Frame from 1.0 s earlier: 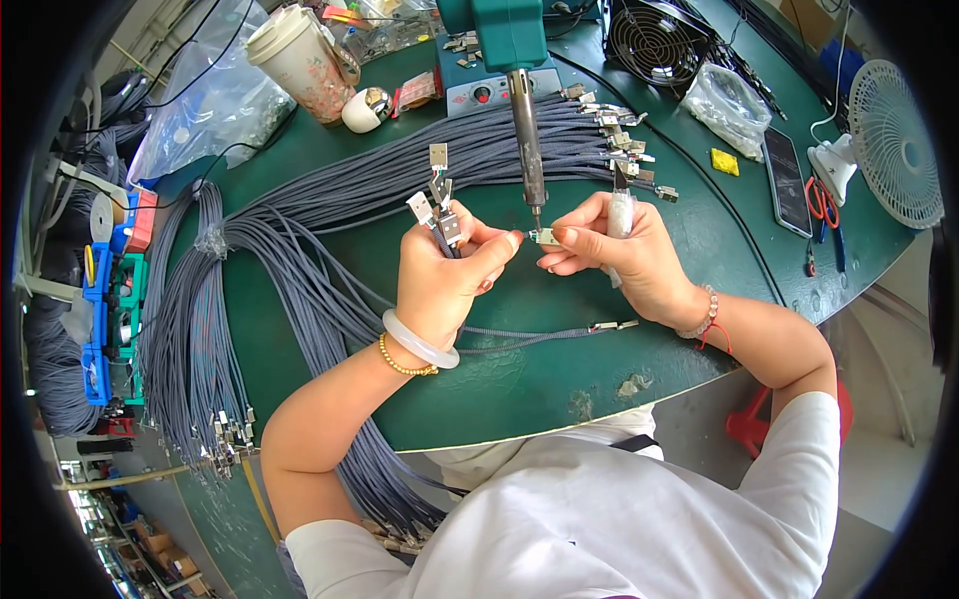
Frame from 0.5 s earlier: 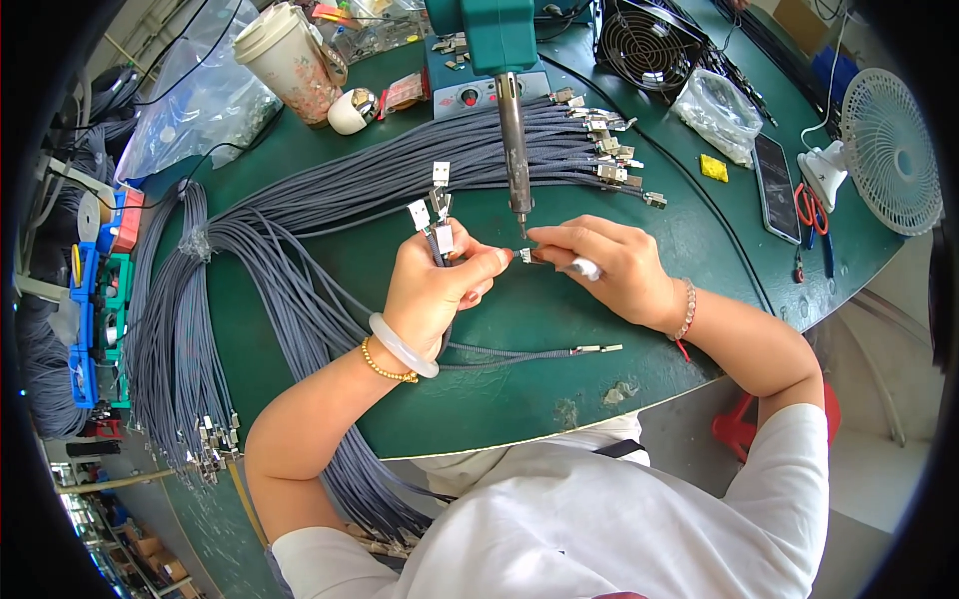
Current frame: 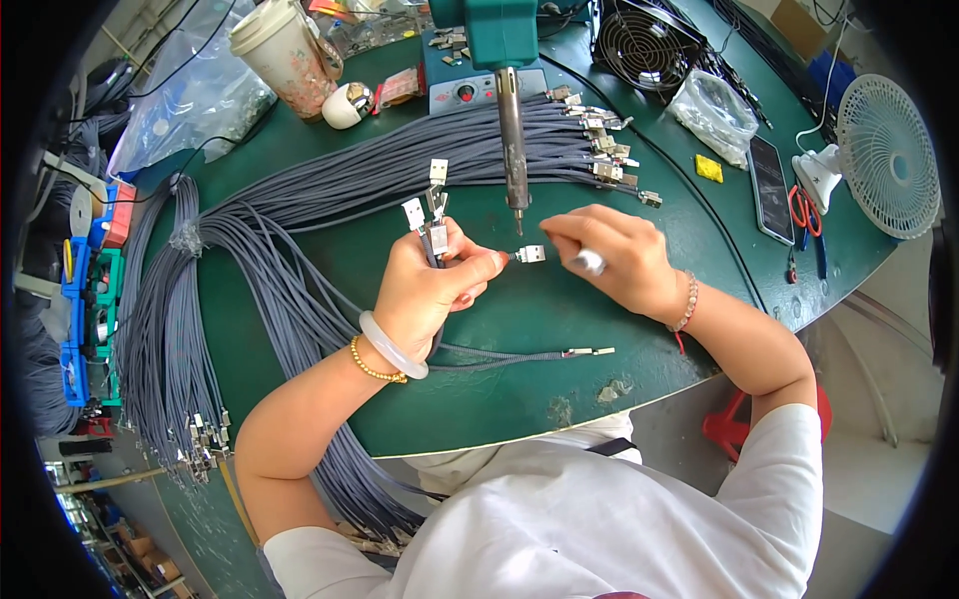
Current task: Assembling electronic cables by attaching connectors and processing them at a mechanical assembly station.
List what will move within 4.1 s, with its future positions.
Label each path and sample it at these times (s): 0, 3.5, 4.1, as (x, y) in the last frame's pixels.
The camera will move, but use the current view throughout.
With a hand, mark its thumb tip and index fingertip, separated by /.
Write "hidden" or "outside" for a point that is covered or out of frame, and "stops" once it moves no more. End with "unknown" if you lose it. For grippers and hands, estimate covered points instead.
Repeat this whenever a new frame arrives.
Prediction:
gray cable with USB connector: (524, 255) (525, 241) (526, 235)
gray cable with USB connector: (437, 178) (425, 164) (425, 158)
left hand: (500, 261)/(447, 262) (498, 245)/(442, 251) (496, 240)/(444, 247)

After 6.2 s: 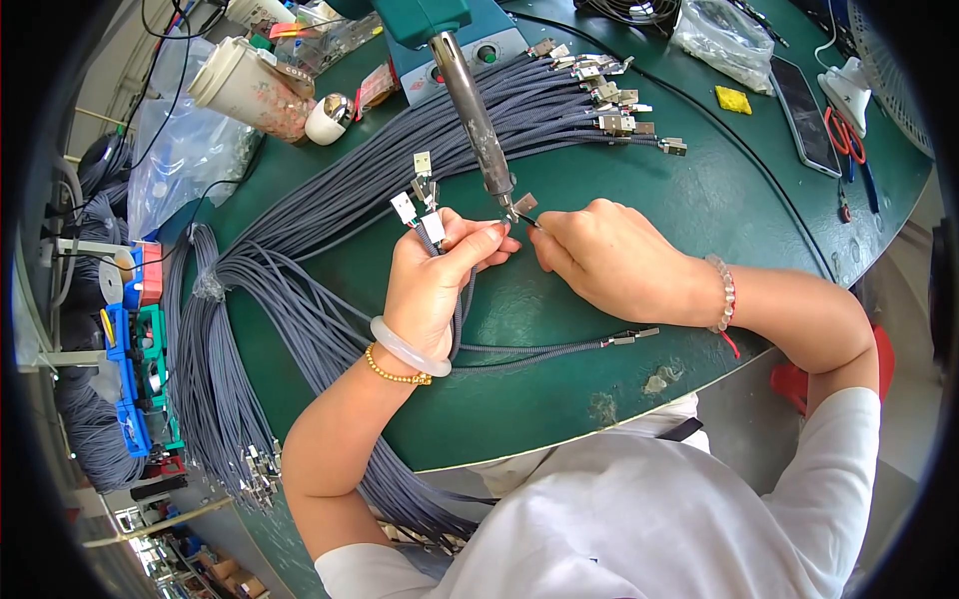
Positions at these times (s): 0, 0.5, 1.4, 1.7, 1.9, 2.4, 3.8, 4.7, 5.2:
craft knife with white wrapped handle: (533, 223) (530, 221) (769, 31) (769, 93) (763, 156) (522, 320) (547, 356) (630, 107) (568, 171)
small yellow sponge: (733, 100) (733, 100) (733, 100) (738, 102) (677, 123) (518, 239) (552, 255) (751, 122) (751, 122)
gray cable with USB connector: (518, 210) (517, 207) (580, 206) (581, 330) (588, 306) stops
gray cable with USB connector: (433, 231) (433, 229) (398, 211) (385, 318) (377, 360) (376, 353) (339, 424) (418, 283) (497, 236)
gray cable with USB connector: (406, 211) (405, 210) (365, 196) (361, 288) (357, 331) (356, 324) (319, 394) (383, 246) (445, 207)
gray cable with USB connector: (423, 169) (423, 171) (382, 151) (381, 243) (372, 291) (369, 286) (316, 352) (383, 208) (450, 165)
left hand: (492, 230)/(457, 243) (490, 226)/(455, 241) (446, 216)/(423, 216) (431, 322)/(428, 324) (413, 367)/(409, 367) (413, 363)/(404, 365) (372, 435)/(354, 432) (429, 297)/(428, 276) (478, 255)/(479, 235)
right hand: (547, 243)/(570, 257) (544, 241)/(566, 256) (765, 37)/(763, 39) (752, 113)/(755, 84) (685, 171)/(699, 134) (508, 321)/(505, 310) (480, 357)/(484, 342) (576, 125)/(559, 131) (509, 214)/(508, 216)

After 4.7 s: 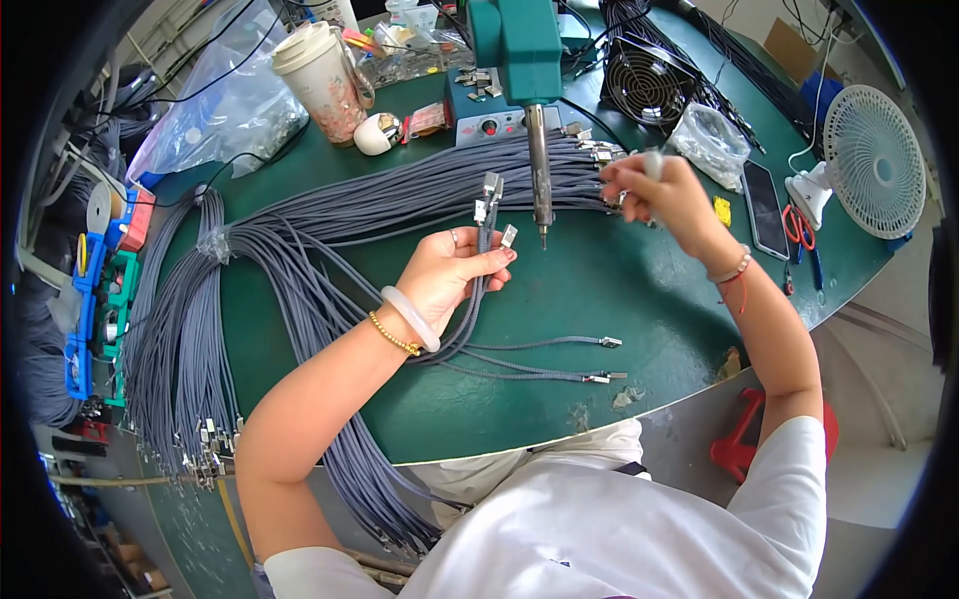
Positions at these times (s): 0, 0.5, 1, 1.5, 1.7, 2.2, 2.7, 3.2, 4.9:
craft knife with white wrapped handle: (653, 169) (605, 202) (614, 204) (619, 203) (619, 203) (617, 203) (610, 200) (612, 202) hidden
gray cable with USB connector: (505, 244) (553, 232) (559, 234) (564, 232) (564, 231) (562, 232) (577, 264) (582, 273) (582, 273)
gray cable with USB connector: (481, 214) (519, 205) (523, 205) (526, 203) (527, 203) (528, 204) (541, 216) (533, 213) (530, 215)
gray cable with USB connector: (491, 187) (529, 178) (537, 178) (540, 176) (541, 176) (540, 181) (561, 183) (543, 185) (539, 184)
left hand: (510, 256)/(504, 246) (540, 241)/(535, 232) (547, 244)/(533, 237) (551, 241)/(537, 233) (550, 240)/(538, 233) (548, 239)/(538, 233) (555, 250)/(546, 246) (552, 239)/(537, 235) (540, 231)/(539, 233)
right hand: (621, 173)/(606, 175) (564, 220)/(557, 224) (576, 214)/(564, 211) (580, 214)/(568, 209) (580, 214)/(568, 211) (579, 215)/(567, 211) (575, 204)/(562, 209) (578, 206)/(565, 207) unknown

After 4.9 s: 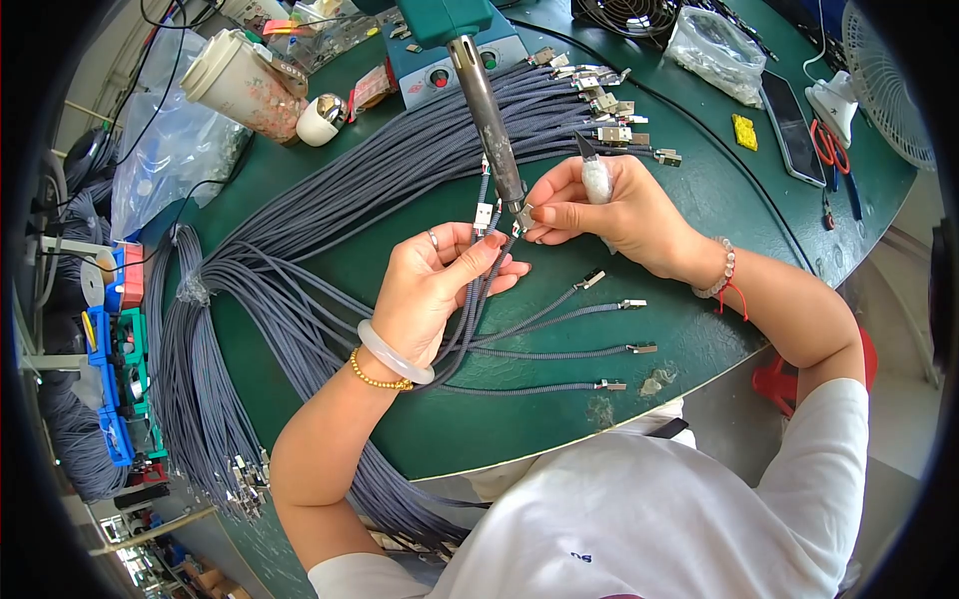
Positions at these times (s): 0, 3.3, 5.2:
gray cable with USB connector: (518, 228) (520, 228) (530, 245)
gray cable with USB connector: (485, 171) (485, 170) (489, 205)

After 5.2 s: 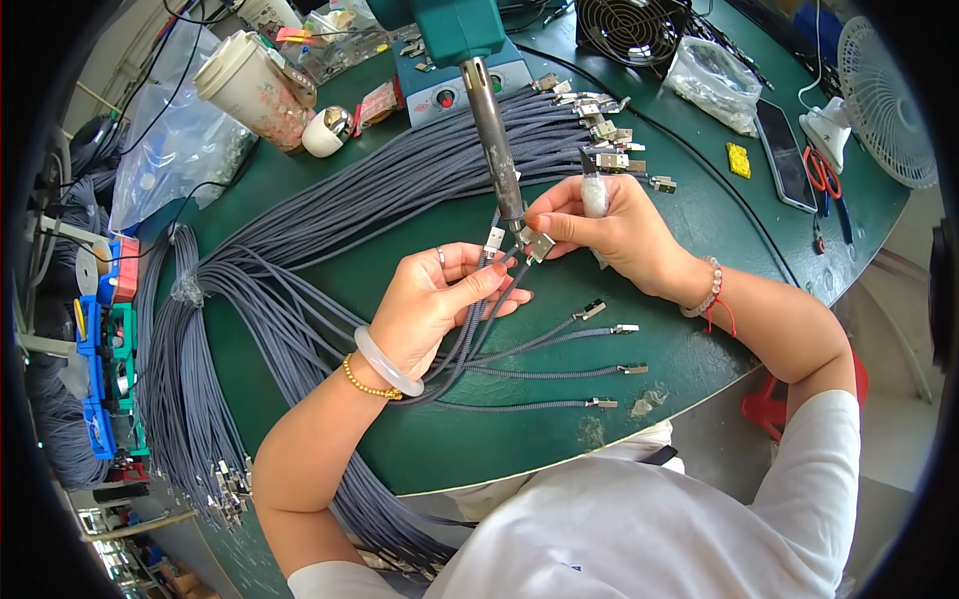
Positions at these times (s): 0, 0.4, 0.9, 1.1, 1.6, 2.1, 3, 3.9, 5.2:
craft knife with white wrapped handle: (593, 198) (574, 220) (574, 211) (581, 210) (588, 209) (587, 205) (583, 231) stops
gray cable with USB connector: (532, 256) (570, 289) (570, 289) (570, 289) (570, 289) (570, 289) (570, 289) hidden hidden
gray cable with USB connector: (493, 244) (499, 266) (510, 257) (535, 276) (573, 294) (573, 294) (573, 294) hidden hidden
gray cable with USB connector: (496, 214) (495, 238) (503, 230) (503, 231) (525, 253) (523, 249) (534, 238) (514, 262) (522, 261)
left hand: (500, 268)/(507, 263) (492, 285)/(502, 279) (503, 273)/(511, 268) (500, 275)/(506, 267) (514, 276)/(521, 274) (515, 268)/(522, 269) (490, 252)/(487, 248) (484, 265)/(491, 254) (492, 266)/(498, 254)
right hand: (540, 219)/(531, 219) (523, 235)/(517, 241) (523, 235)/(525, 240) (533, 222)/(529, 233) (538, 227)/(527, 230) (540, 221)/(529, 225) (536, 228)/(526, 244) (536, 256)/(530, 261) (540, 252)/(534, 258)

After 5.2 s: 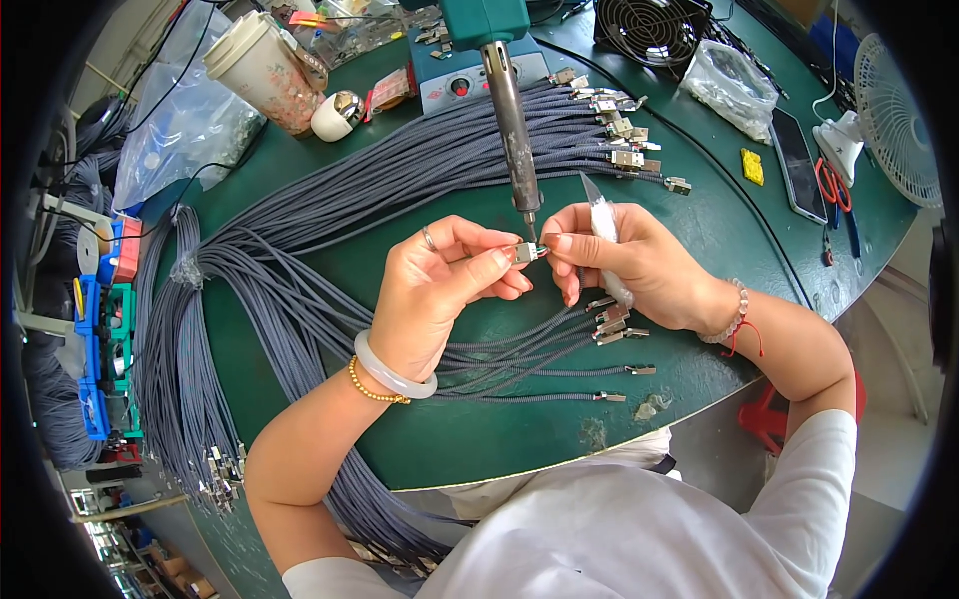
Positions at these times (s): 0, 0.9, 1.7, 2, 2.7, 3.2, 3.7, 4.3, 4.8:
craft knife with white wrapped handle: (604, 229) (610, 225) (608, 224) (613, 221) (624, 224) (625, 223) (628, 221) (623, 224) (614, 236)
left hand: (503, 255)/(509, 243) (499, 255)/(509, 242) (498, 257)/(505, 243) (500, 257)/(503, 242) (504, 263)/(511, 245) (504, 263)/(510, 244) (506, 258)/(510, 240) (503, 256)/(513, 244) (483, 259)/(494, 251)
right hand: (554, 243)/(547, 250) (565, 230)/(551, 243) (561, 230)/(548, 243) (561, 230)/(548, 241) (571, 232)/(556, 246) (572, 231)/(557, 245) (575, 230)/(556, 242) (574, 234)/(556, 243) (559, 265)/(562, 270)

